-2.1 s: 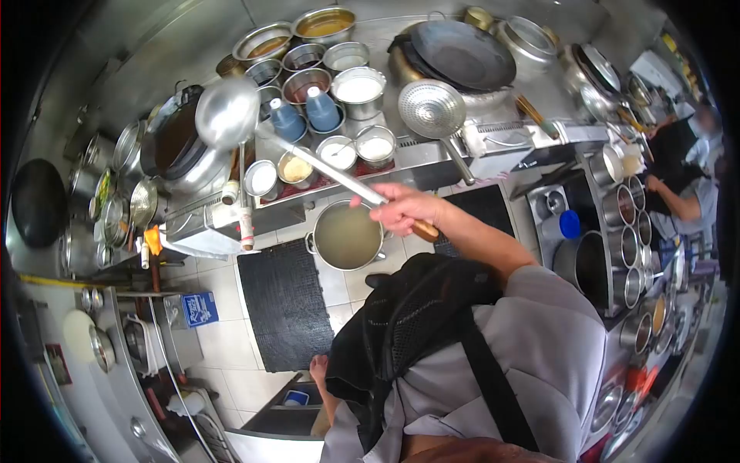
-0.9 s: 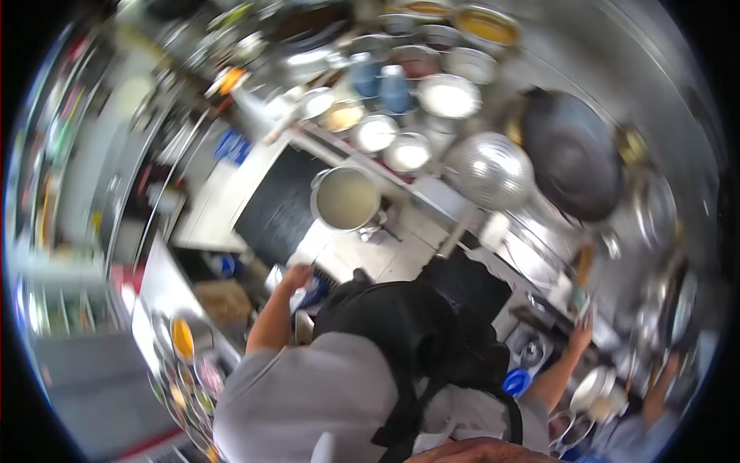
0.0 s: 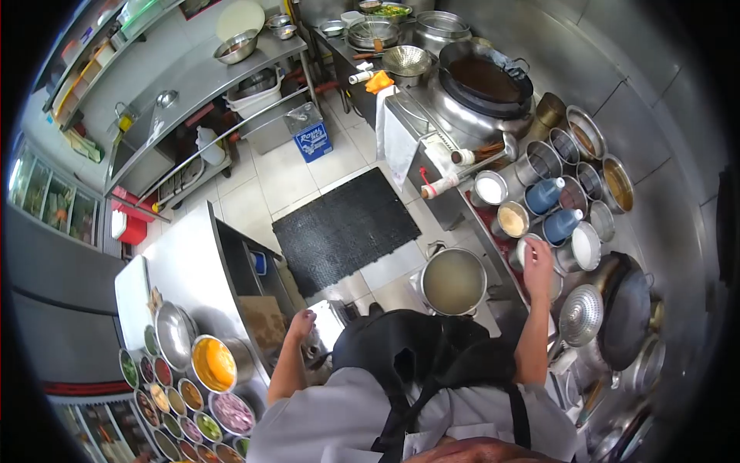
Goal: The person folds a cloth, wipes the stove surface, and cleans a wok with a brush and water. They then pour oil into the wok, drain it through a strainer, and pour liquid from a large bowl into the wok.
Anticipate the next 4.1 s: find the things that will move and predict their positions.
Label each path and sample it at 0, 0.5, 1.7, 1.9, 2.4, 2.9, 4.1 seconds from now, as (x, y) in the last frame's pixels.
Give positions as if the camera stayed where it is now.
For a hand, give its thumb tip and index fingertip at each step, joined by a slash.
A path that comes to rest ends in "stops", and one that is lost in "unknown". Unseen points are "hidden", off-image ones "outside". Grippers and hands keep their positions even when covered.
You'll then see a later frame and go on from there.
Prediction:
mesh strainer with wooden handle: (373, 35) (373, 35) (370, 24) (369, 20) (416, 13) (379, 37) (379, 37)
fine mesh strainer with wire handle: hidden hidden (367, 22) (367, 22) (343, 7) (366, 18) (379, 29)
left hand: (315, 313)/(315, 313) (310, 229)/(310, 230) (325, 38)/(333, 46) (349, 22)/(355, 26) (334, 31)/(335, 32) (345, 35)/(345, 37) (375, 81)/(372, 74)
right hand: (529, 247)/(528, 240) (424, 176)/(423, 174) (371, 38)/(373, 44) (371, 25)/(371, 29) (388, 26)/(393, 31) (355, 34)/(355, 47) (446, 167)/(467, 166)

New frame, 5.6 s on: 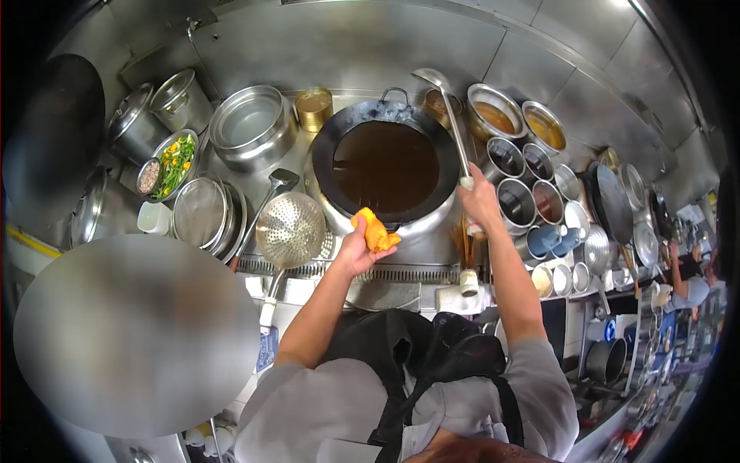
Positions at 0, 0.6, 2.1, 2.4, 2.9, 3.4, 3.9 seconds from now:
steel ladle with white-wrapped handle: (430, 79) (391, 92) (354, 99) (323, 101) (244, 107) (184, 126) (168, 134)
orange cloth: (375, 230) (371, 227) (357, 238) (344, 242) (293, 244) (249, 249) (238, 248)
black wok with two loop handles: (385, 163) (383, 163) (381, 170) (367, 170) (314, 164) (268, 166) (256, 165)
left hand: (359, 214)/(381, 220) (379, 215)/(380, 215) (357, 229)/(357, 225) (341, 233)/(343, 229) (285, 235)/(287, 231) (239, 241)/(241, 238) (227, 241)/(230, 238)
right hand: (464, 188)/(472, 164) (441, 164)/(441, 148) (415, 140)/(422, 144) (393, 140)/(403, 143) (317, 124)/(329, 124) (242, 123)/(254, 120) (218, 123)/(228, 119)

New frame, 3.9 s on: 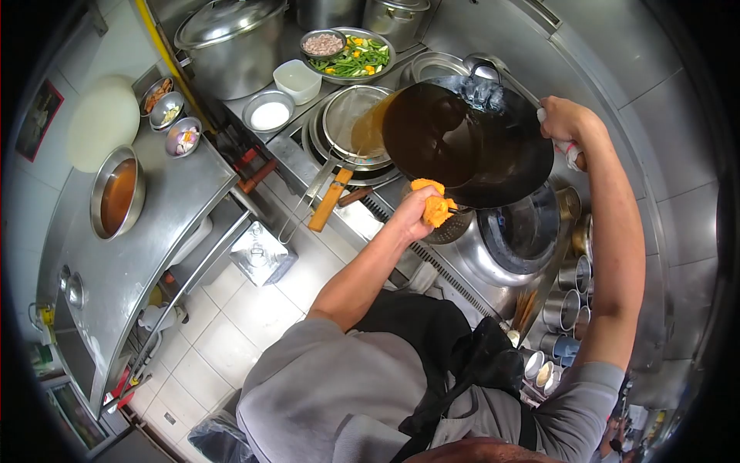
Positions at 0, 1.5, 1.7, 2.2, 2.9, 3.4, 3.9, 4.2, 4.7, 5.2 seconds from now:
steel ladle with white-wrapped handle: (484, 66) (474, 45) (469, 38) (456, 13) (514, 32) (587, 220) (542, 275) (536, 274) hidden hidden
orange cloth: (434, 203) (418, 185) (418, 182) (416, 181) (436, 194) (501, 259) (510, 265) (473, 266) (409, 291) (340, 328)
black wok with two loop handles: (467, 141) (466, 125) (466, 119) (465, 102) (482, 121) (529, 214) stops
left hand: (440, 193)/(441, 191) (421, 174)/(427, 173) (419, 170)/(427, 169) (419, 170)/(427, 165) (444, 189)/(449, 184) (508, 257)/(508, 252) (520, 256)/(513, 257) (484, 257)/(477, 254) (421, 294)/(408, 271) (349, 327)/(337, 309)
right hand: (551, 128)/(554, 132) (544, 107)/(546, 108) (541, 98)/(542, 98) (520, 73)/(529, 76) (575, 150)/(579, 122) (563, 332)/(577, 320) (522, 353)/(533, 346) (507, 354)/(524, 345) (464, 280)/(447, 273) (296, 216)/(283, 231)

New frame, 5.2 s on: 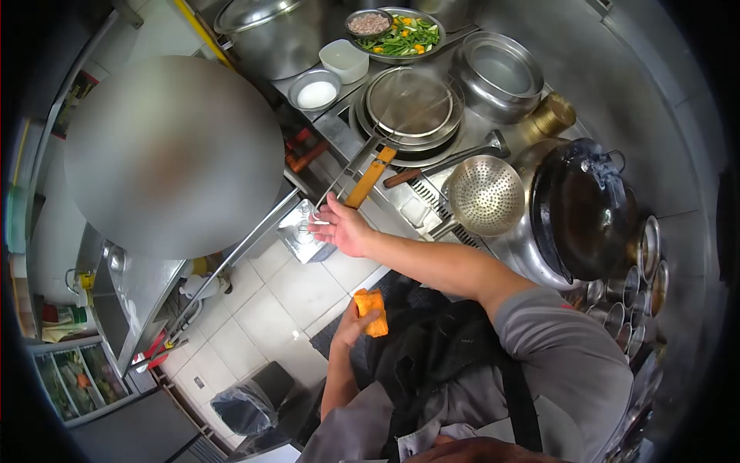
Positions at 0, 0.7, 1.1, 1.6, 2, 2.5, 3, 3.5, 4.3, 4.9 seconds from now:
fine mesh strainer with wire handle: (409, 102) (438, 70) (635, 132) (637, 175) (636, 199) (643, 202) (652, 196) (654, 197) (457, 90) (412, 102)
orange cloth: (371, 313) (388, 296) (377, 300) (403, 330) (407, 324) (401, 319) (398, 324) (402, 325) (386, 328) (358, 334)
left hand: (380, 313)/(371, 293) (396, 297)/(391, 277) (385, 299)/(380, 290) (413, 328)/(403, 319) (416, 322)/(405, 312) (411, 316)/(401, 306) (409, 321)/(399, 313) (412, 323)/(400, 314) (394, 324)/(384, 316) (363, 329)/(358, 322)
right hand: (333, 193)/(320, 208) (507, 188)/(489, 183) (641, 253)/(637, 238) unknown

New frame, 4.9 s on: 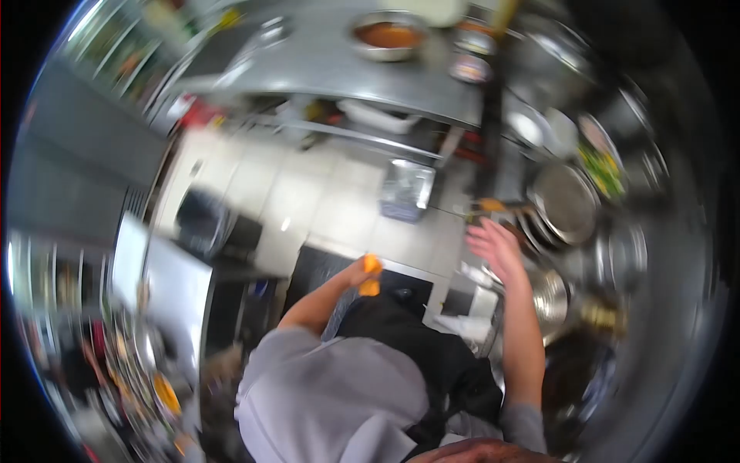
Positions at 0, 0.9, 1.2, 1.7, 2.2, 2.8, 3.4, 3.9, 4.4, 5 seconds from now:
orange cloth: (370, 275) (473, 378) outside outside (425, 459) (475, 415) (480, 328) (483, 325) (487, 332) (487, 329)
left hand: (378, 277)/(380, 269) (466, 384)/(481, 379) outside outside (424, 462)/outside (471, 420)/(489, 420) (477, 332)/(488, 321) (481, 327)/(493, 314) (484, 329)/(499, 314) (516, 385)/(529, 388)
right hand: (488, 222)/(480, 222) outside/(431, 458) outside/(385, 462) (367, 460)/(364, 454) (366, 452)/(360, 447) (400, 453)/(403, 450) (416, 462)/(417, 462) (407, 457)/(406, 456) (397, 448)/(399, 449) (401, 448)/(401, 453)

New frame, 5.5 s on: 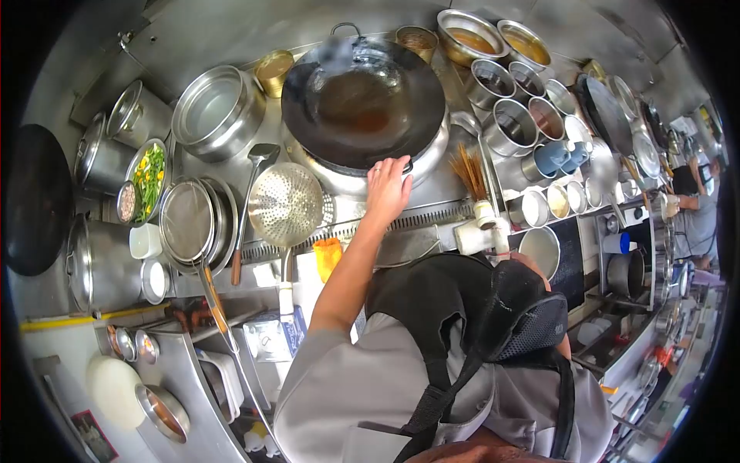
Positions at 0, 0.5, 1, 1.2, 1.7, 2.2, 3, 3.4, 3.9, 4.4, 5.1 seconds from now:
mesh strainer with wooden handle: (191, 222) (191, 222) (191, 222) (191, 222) (191, 222) (187, 227) (305, 109) (359, 103) (356, 107) (330, 110) (330, 110)
fine mesh strainer with wire handle: (186, 221) (186, 221) (186, 221) (186, 221) (186, 221) (182, 225) (297, 110) (353, 104) (352, 110) (329, 113) (329, 113)
left hand: (410, 179)/(406, 160) (414, 176)/(410, 154) (356, 214)/(343, 196) (328, 245)/(314, 232) (252, 282)/(239, 271) (210, 309)/(224, 306) (295, 236)/(300, 236) (346, 194)/(347, 197) (336, 184)/(346, 196) (187, 273)/(182, 275) (176, 266)/(173, 270)
right hand: (502, 259)/(506, 256) (497, 267)/(502, 264) (507, 240)/(508, 226) (504, 237)/(500, 223) (492, 245)/(501, 218) (471, 225)/(479, 204) (430, 254)/(427, 235) (404, 166)/(404, 178) (391, 172)/(391, 180) (223, 210)/(226, 203) (207, 206)/(207, 196)

